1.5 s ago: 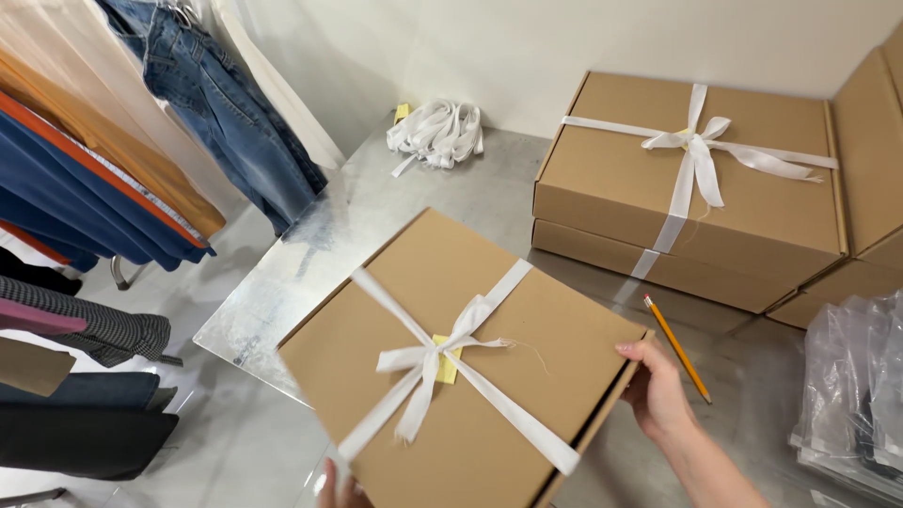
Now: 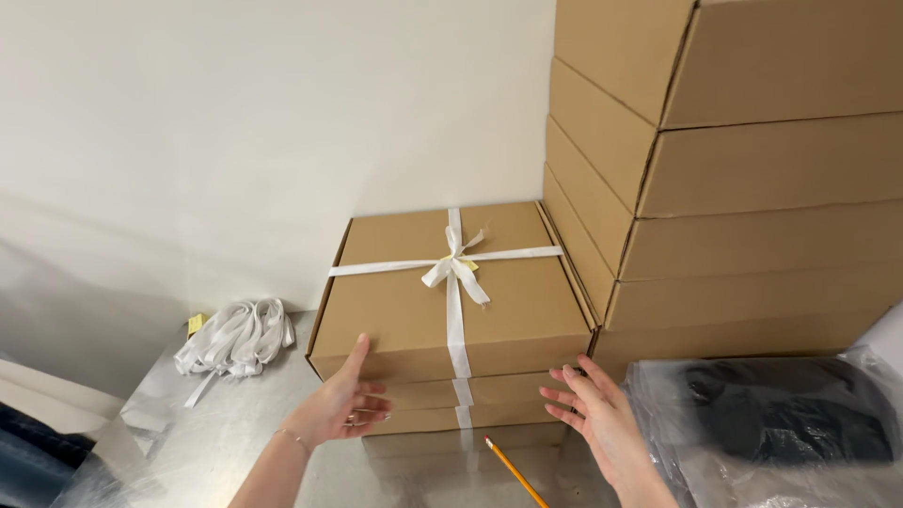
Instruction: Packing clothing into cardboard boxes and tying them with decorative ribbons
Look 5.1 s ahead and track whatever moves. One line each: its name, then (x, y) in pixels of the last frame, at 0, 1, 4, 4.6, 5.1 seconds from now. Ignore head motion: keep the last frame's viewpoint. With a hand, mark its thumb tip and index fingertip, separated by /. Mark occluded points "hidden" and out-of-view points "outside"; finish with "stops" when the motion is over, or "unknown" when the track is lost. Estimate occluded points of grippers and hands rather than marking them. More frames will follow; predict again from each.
plain cardboard box with hinged lid: hidden (854, 11) outside outside (398, 496)
left hand: (363, 335)/(388, 392) (712, 35)/(636, 22) outside (189, 416)/(196, 380) outside
right hand: (570, 373)/(577, 356) outside outside outside outside

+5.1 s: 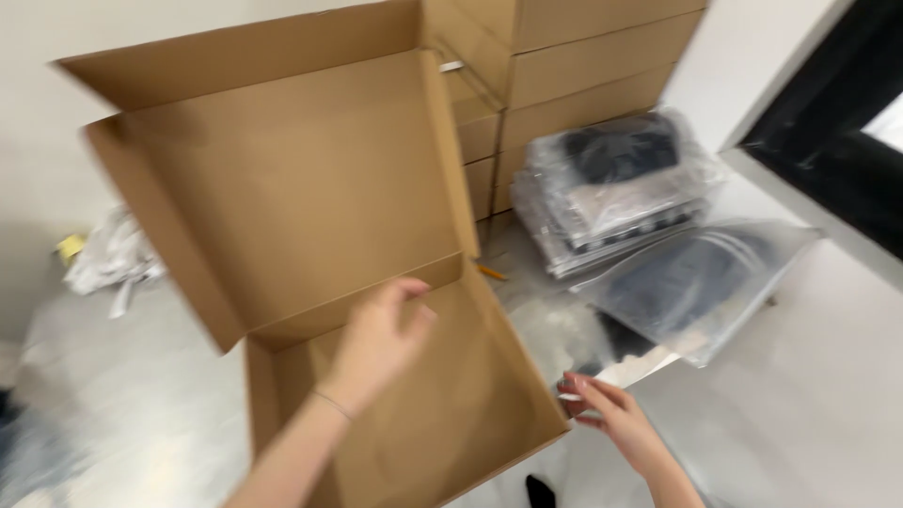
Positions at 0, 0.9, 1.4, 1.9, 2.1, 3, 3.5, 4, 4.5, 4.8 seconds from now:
bagged navy garment with white stripes: (691, 282) (718, 220) (617, 284) (400, 399) (377, 412) (381, 366) (418, 355) stops
bagged black garment: (621, 162) (621, 162) (621, 162) (621, 162) (621, 162) (621, 162) (621, 162) (621, 162) (636, 159) (650, 188)
yellow sticky note: hidden hidden (595, 355) (392, 441) (378, 454) (381, 422) (678, 290) stops
left hand: (424, 314)/(424, 291) (653, 219)/(662, 215) (500, 240)/(516, 256) (299, 379)/(312, 386) (306, 396)/(304, 396) (352, 380)/(353, 367) (347, 383)/(349, 372) (345, 380)/(346, 370) (494, 308)/(482, 291) (584, 201)/(581, 240)
right hand: (581, 382)/(564, 378) (791, 337)/(766, 336) (713, 278)/(669, 284) (491, 342)/(480, 351) (468, 364)/(465, 369) (393, 418)/(402, 410) (691, 297)/(706, 303) (584, 236)/(601, 208) (633, 181)/(627, 176) (648, 237)/(632, 226)

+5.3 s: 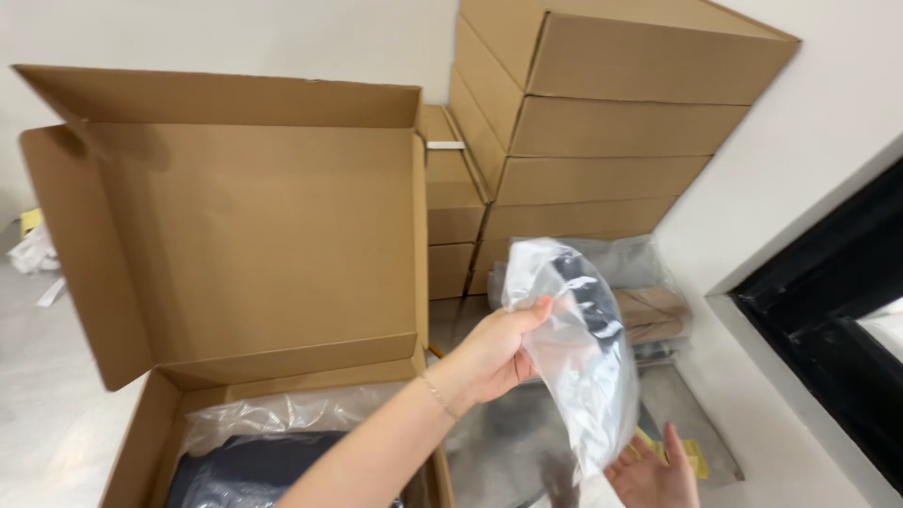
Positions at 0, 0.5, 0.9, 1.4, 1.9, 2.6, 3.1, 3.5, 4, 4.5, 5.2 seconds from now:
plain cardboard box with hinged lid: (275, 346) (275, 346) (275, 346) (275, 346) (275, 346) (272, 347) (282, 489) outside (305, 494) (334, 468) (310, 338)
bagged black garment: (581, 346) (335, 437) (306, 453) (307, 441) (296, 444) (312, 432) hidden hidden hidden hidden hidden
left hand: (548, 303)/(569, 309) (217, 378)/(277, 380) (183, 432)/(195, 439) (303, 417)/(291, 379) (208, 428)/(196, 384) (62, 336)/(98, 296) outside outside outside outside outside
right hand: (667, 421)/(614, 421) (456, 412)/(429, 419) (373, 426)/(399, 394) (335, 423)/(360, 366) (374, 440)/(385, 404) (443, 447)/(441, 430) (519, 476)/(477, 457) outside outside (594, 453)/(561, 407) (470, 299)/(463, 303)

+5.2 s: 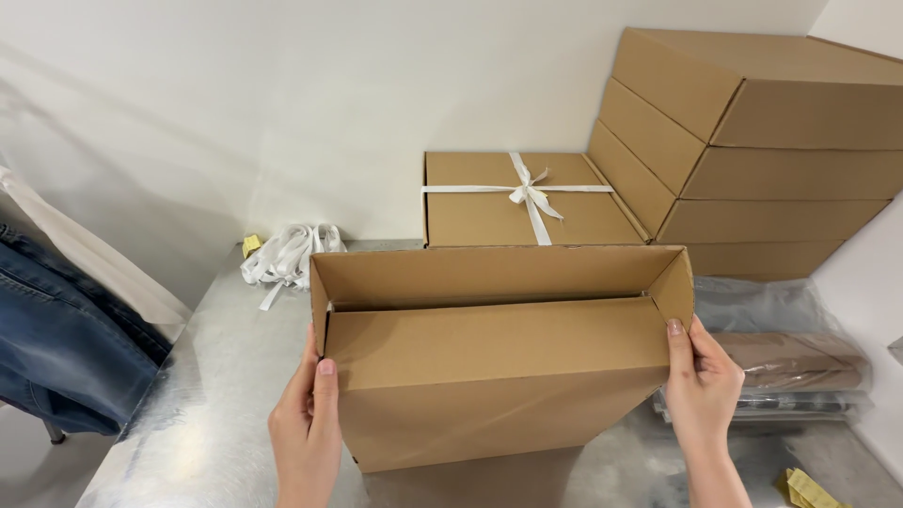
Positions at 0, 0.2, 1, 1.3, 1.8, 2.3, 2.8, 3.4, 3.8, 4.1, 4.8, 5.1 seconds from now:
plain cardboard box with hinged lid: (497, 353) (496, 352) (488, 370) (511, 456) (483, 450) (488, 416) (465, 415) stops
long white ribbon: hidden hidden hidden hidden hidden hidden hidden (324, 251) (333, 255) (298, 363) outside outside
left hand: (324, 364)/(315, 322) (315, 318)/(326, 278) (334, 385)/(330, 367) outside/(284, 424) outside outside (289, 431)/(297, 422) (232, 387)/(216, 363) (222, 383)/(213, 362) (265, 395)/(241, 359) outside outside
right hand: (676, 325)/(664, 329) (674, 325)/(676, 349) (687, 347)/(687, 359) (730, 465)/(723, 427) outside/(646, 495) (621, 487)/(613, 473) (459, 391)/(457, 383) (327, 284)/(326, 275) (343, 268)/(349, 269) (339, 363)/(339, 364) outside outside

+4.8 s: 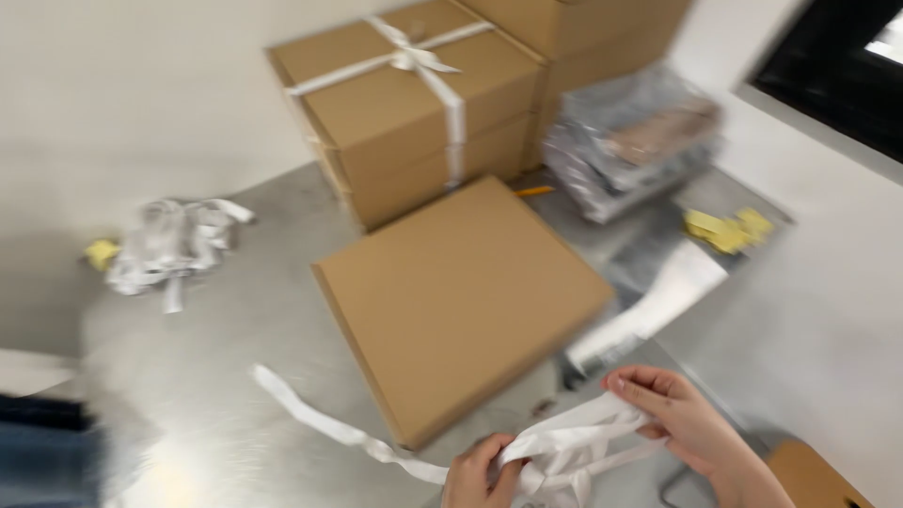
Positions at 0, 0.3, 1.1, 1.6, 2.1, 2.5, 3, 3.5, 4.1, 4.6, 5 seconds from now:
long white ribbon: (557, 440) (710, 460) outside (808, 471) outside (783, 505) (809, 476) (865, 478) (686, 463) (515, 346) (462, 287)
left hand: (518, 457)/(521, 451) (590, 476)/(601, 454) outside (664, 396)/(639, 410) (851, 486)/(828, 504) (681, 437)/(656, 447) (648, 414)/(618, 438) (808, 454)/(791, 486) (475, 453)/(466, 484) (281, 447)/(285, 475) (311, 377)/(319, 388)
right hand: (614, 382)/(602, 388) (829, 409)/(813, 408) outside/(887, 457) outside (849, 498)/outside outside outside (890, 486)/outside (869, 462)/(883, 488) (691, 257)/(687, 265) (581, 213)/(585, 218)

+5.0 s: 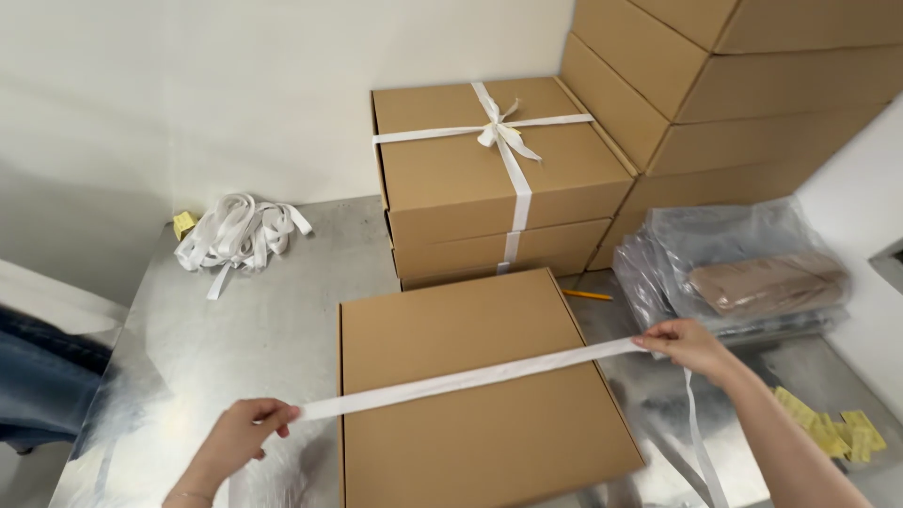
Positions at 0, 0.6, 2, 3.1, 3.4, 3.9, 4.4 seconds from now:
plain cardboard box with hinged lid: (473, 395) (473, 395) (463, 386) (452, 375) (450, 392) (460, 410) (460, 410)
long white ribbon: (473, 378) (468, 381) (466, 395) (574, 295) (580, 335) (601, 369) (592, 365)
left hand: (294, 412)/(298, 425) (329, 409)/(333, 422) (346, 427)/(349, 395) (275, 380)/(292, 358) (265, 429)/(298, 407) (252, 465)/(267, 447) (253, 470)/(251, 459)
right hand: (633, 342)/(636, 348) (605, 357)/(598, 357) (591, 374)/(585, 372) (592, 314)/(576, 301) (602, 340)/(580, 333) (619, 367)/(617, 365) (601, 366)/(602, 355)

